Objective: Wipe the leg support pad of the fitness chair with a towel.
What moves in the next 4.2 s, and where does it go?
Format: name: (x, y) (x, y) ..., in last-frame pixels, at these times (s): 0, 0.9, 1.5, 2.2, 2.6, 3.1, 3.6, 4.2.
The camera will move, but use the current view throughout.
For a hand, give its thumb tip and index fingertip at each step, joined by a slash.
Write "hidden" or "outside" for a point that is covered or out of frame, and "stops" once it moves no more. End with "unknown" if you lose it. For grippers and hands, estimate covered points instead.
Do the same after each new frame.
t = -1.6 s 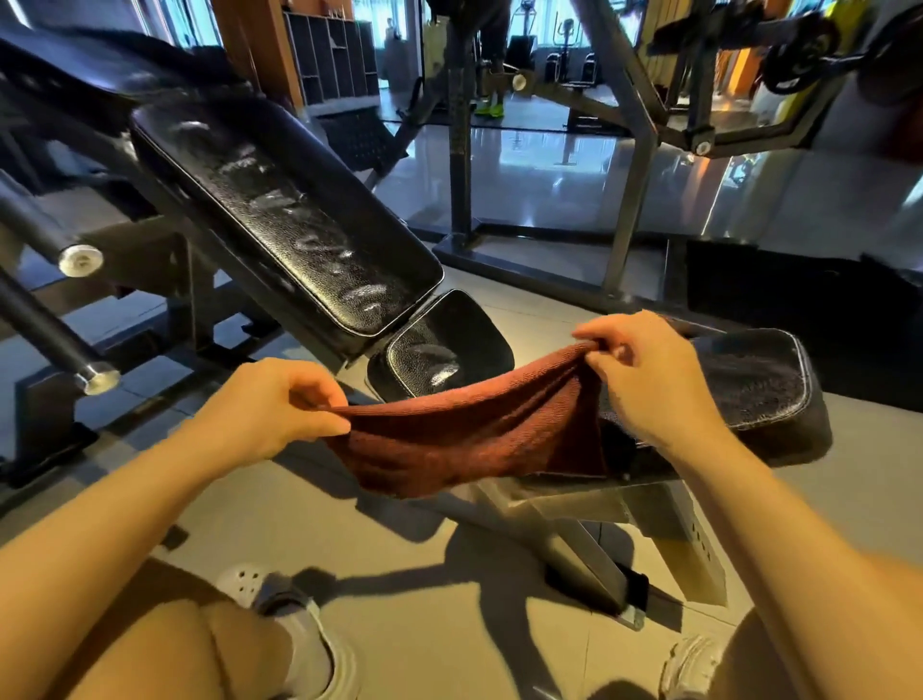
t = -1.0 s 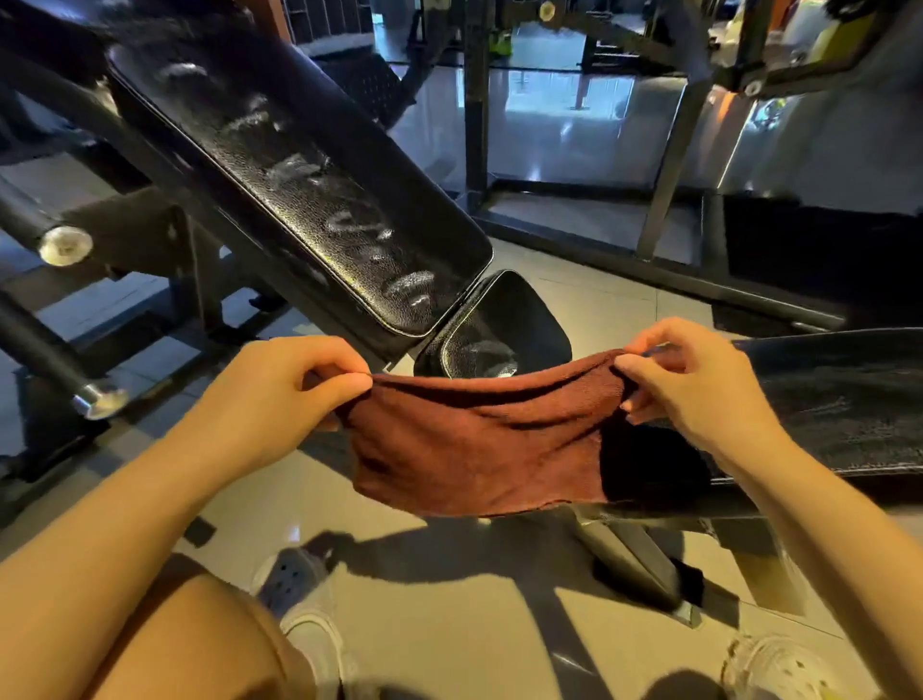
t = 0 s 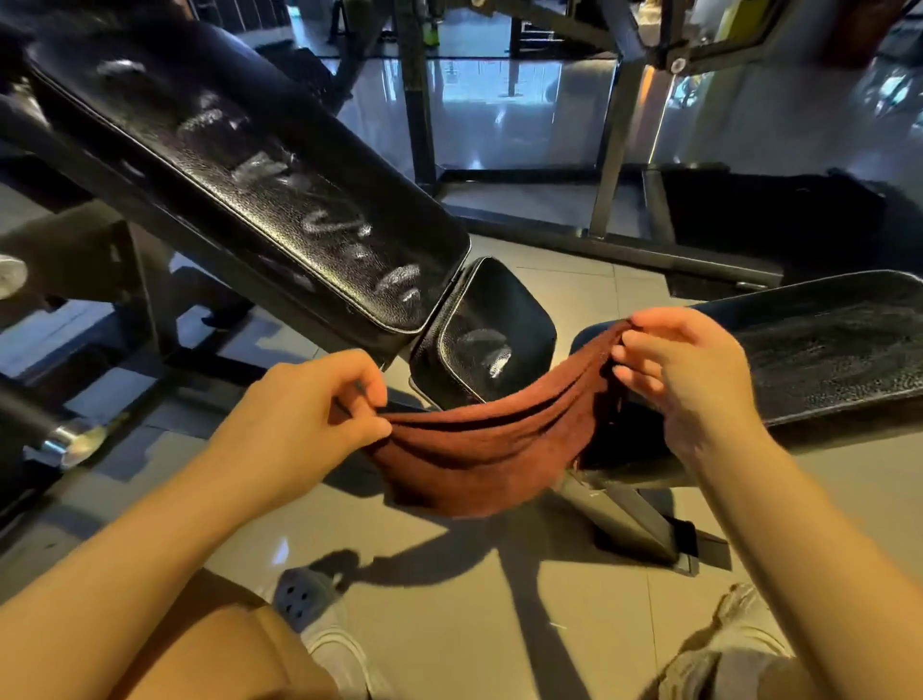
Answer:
reddish-brown towel: (493, 445) (435, 374) (433, 362) (428, 350) (451, 365) (446, 395) (465, 438) (440, 394)
left hand: (390, 421)/(381, 410) (373, 416)/(378, 408) (362, 368)/(379, 343) (357, 325)/(367, 323) (372, 364)/(374, 360) (353, 397)/(345, 400) (400, 434)/(400, 432) (368, 412)/(367, 415)
right hand: (625, 337)/(624, 315) (460, 308)/(495, 288) (448, 308)/(483, 280) (448, 293)/(477, 271) (496, 324)/(511, 328) (445, 387)/(480, 370) (483, 422)/(507, 389) (451, 380)/(485, 347)

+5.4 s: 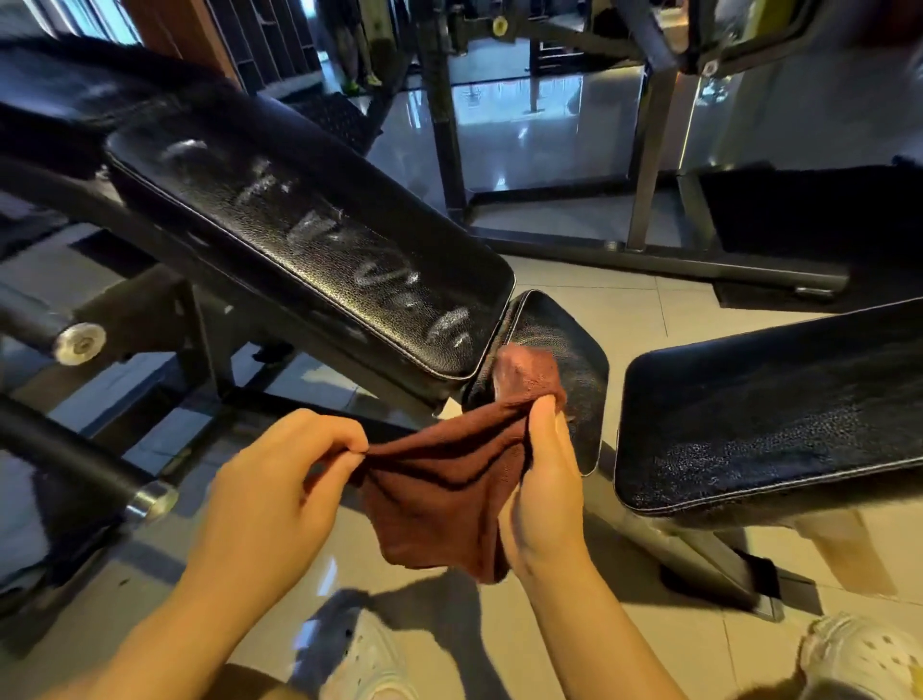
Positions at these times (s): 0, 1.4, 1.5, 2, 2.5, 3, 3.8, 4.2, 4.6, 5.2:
reddish-brown towel: (459, 469) (296, 303) (315, 327) (254, 316) (263, 300) (262, 268) (337, 336) (355, 317) (237, 248) (328, 332)
left hand: (359, 450)/(370, 452) (226, 377)/(231, 365) (223, 375)/(233, 369) (132, 353)/(124, 334) (138, 350)/(128, 330) (146, 313)/(129, 293) (239, 386)/(230, 359) (129, 336)/(108, 312) (70, 324)/(21, 294) (56, 331)/(44, 313)
right hand: (529, 397)/(505, 379) (297, 238)/(315, 234) (333, 265)/(341, 265) (264, 191)/(273, 147) (276, 159)/(283, 177) (387, 114)/(343, 55) (367, 201)/(381, 161) (330, 234)/(361, 196) (153, 148)/(154, 104) (325, 260)/(316, 235)

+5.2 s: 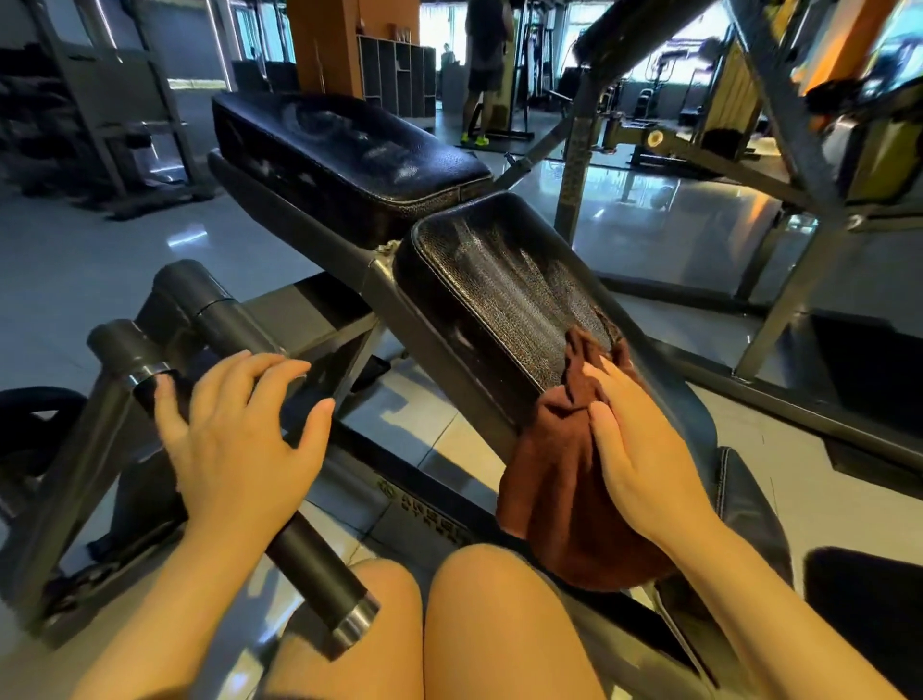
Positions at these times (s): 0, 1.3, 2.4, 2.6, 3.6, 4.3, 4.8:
reddish-brown towel: (570, 469) (512, 436) (448, 360) (480, 385) (494, 421) (498, 409) (607, 540)
left hand: (322, 402)/(300, 371) (353, 433)/(332, 411) (337, 424)/(327, 409) (334, 428)/(329, 415) (324, 470)/(331, 448) (399, 488)/(391, 453) (378, 498)/(373, 459)
right hand: (594, 397)/(573, 360) (498, 348)/(524, 296) (422, 291)/(480, 232) (458, 351)/(500, 266) (480, 374)/(535, 303) (473, 350)/(530, 283) (590, 506)/(634, 426)

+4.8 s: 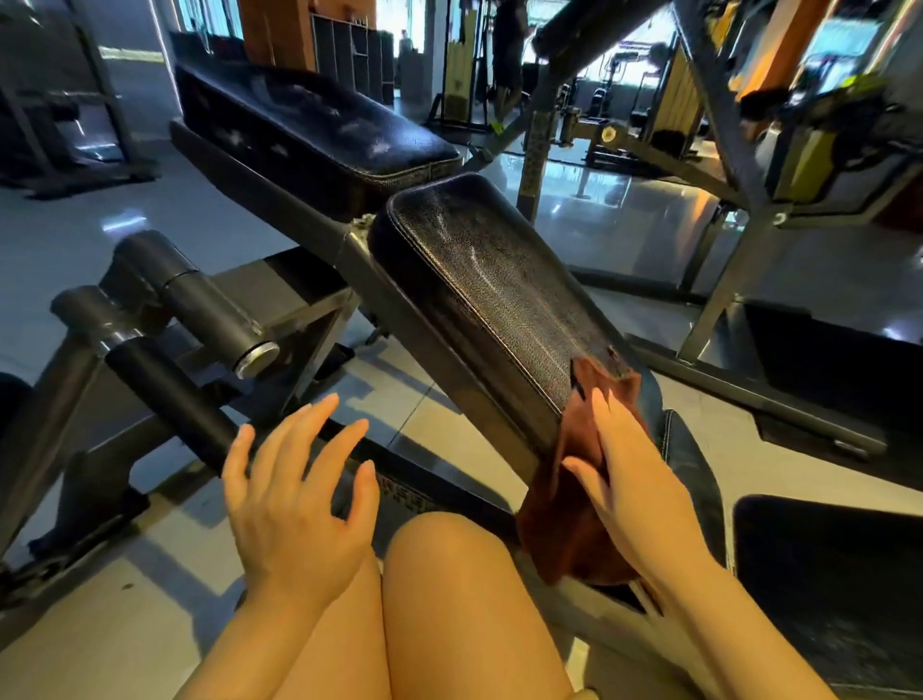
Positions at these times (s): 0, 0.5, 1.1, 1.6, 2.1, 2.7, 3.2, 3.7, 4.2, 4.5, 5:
reddish-brown towel: (570, 488) (459, 369) (483, 402) (634, 532) (785, 679) outside outside outside (901, 688) (873, 693) outside
left hand: (360, 454)/(352, 420) (362, 451)/(343, 399) (362, 459)/(348, 403) (517, 547)/(519, 494) (671, 582)/(705, 594) outside outside (906, 584)/(914, 544) (775, 577)/(777, 557) (720, 570)/(730, 558) (755, 603)/(770, 589)
right hand: (555, 458)/(593, 386) (438, 309)/(489, 253) (477, 350)/(509, 294) (644, 488)/(644, 453) outside/(917, 570) outside outside outside (757, 577)/(784, 528) (737, 651)/(725, 578) outside

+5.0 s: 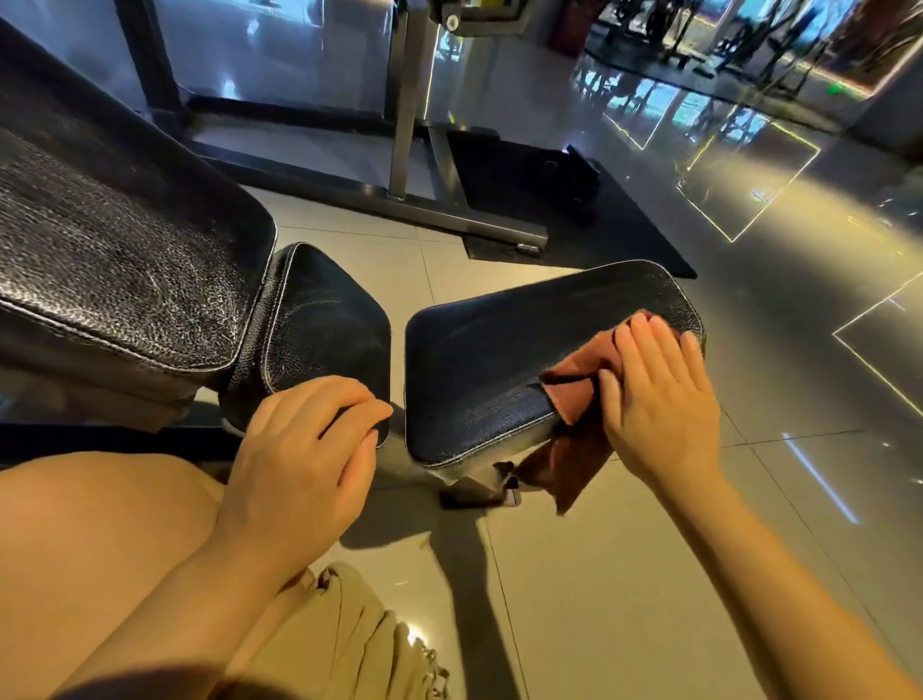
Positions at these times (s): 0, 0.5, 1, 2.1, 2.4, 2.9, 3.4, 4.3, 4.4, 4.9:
reddish-brown towel: (584, 407) (427, 474) (395, 515) (368, 518) (377, 500) (346, 511) (358, 512) (313, 336) (307, 344) (309, 449)
left hand: (361, 429)/(378, 407) (338, 451)/(351, 424) (401, 486)/(393, 421) (350, 507)/(353, 484) (313, 524)/(299, 517) (290, 515)/(328, 473) (289, 527)/(303, 509) (189, 443)/(187, 414) (156, 464)/(158, 434) (166, 470)/(161, 443)
right hand: (599, 369)/(618, 338) (426, 456)/(435, 438) (427, 437)/(397, 402) (417, 450)/(411, 427) (432, 440)/(435, 436) (439, 452)/(418, 420) (442, 453)/(443, 446) (298, 258)/(329, 266) (282, 267)/(316, 262) (325, 422)/(328, 366)

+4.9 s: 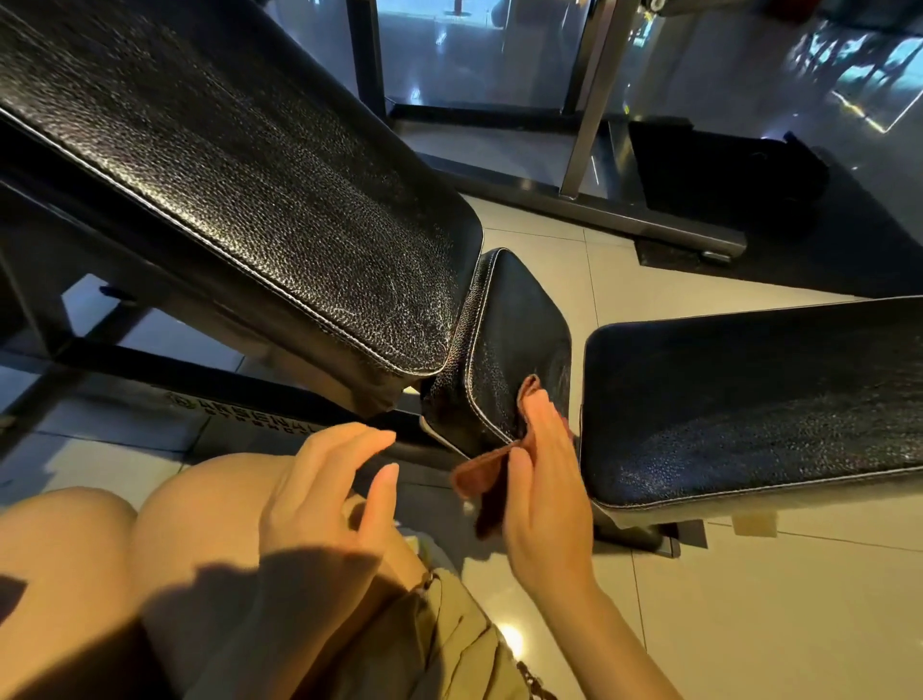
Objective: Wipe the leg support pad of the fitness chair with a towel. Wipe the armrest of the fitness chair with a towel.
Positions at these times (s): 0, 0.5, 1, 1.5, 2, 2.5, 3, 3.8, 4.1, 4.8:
reddish-brown towel: (498, 465) (498, 436) (484, 385) (415, 409) (304, 179) (330, 294) (54, 122) (327, 242) (64, 166) (353, 365)
left hand: (382, 462)/(379, 434) (383, 464)/(384, 425) (246, 415)/(249, 375) (23, 305)/(4, 235) outside outside outside outside outside outside
right hand: (517, 441)/(523, 381) (517, 382)/(535, 345) (414, 244)/(387, 221) (374, 249)/(415, 211) outside (256, 167)/(316, 107) outside (232, 104)/(297, 87) outside (401, 269)/(433, 287)

